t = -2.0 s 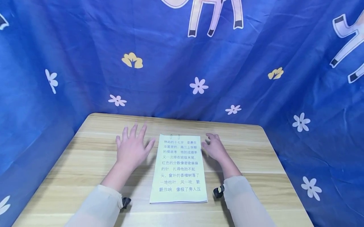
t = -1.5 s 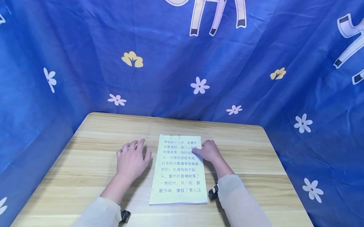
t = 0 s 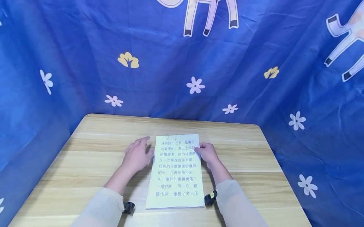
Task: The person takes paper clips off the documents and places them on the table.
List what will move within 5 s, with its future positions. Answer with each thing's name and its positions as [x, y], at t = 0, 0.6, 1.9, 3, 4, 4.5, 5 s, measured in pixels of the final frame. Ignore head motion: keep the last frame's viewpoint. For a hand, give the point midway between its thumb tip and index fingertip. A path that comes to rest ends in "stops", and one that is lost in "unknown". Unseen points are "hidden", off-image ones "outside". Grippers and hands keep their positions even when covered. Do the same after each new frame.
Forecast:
green paper clip: [167, 138] [167, 138] [169, 140] [165, 139] [156, 137] [149, 139] [148, 140]
left hand: [141, 142] [155, 133] [160, 141] [155, 139] [147, 136] [140, 139] [139, 140]

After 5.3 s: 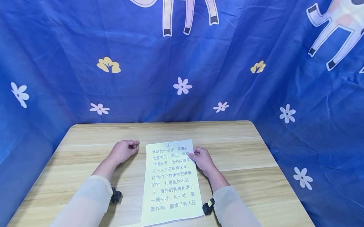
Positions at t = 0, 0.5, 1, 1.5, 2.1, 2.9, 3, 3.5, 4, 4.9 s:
left hand: [129, 147] [129, 146] [128, 144] [124, 136] [134, 132] [149, 136] [151, 138] [157, 140] [159, 144] [159, 144]

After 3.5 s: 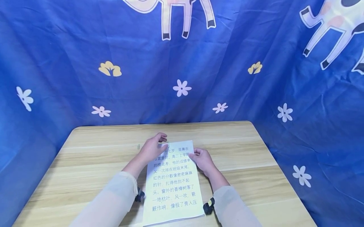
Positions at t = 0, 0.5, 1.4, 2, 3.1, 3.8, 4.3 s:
green paper clip: [168, 146] [168, 145] [168, 144] [167, 143] [161, 141] [150, 141] [144, 143]
left hand: [157, 141] [159, 145] [159, 145] [158, 144] [152, 141] [140, 142] [134, 143]

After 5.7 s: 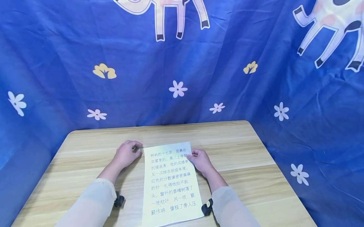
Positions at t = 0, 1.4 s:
left hand: [132, 149] [128, 142]

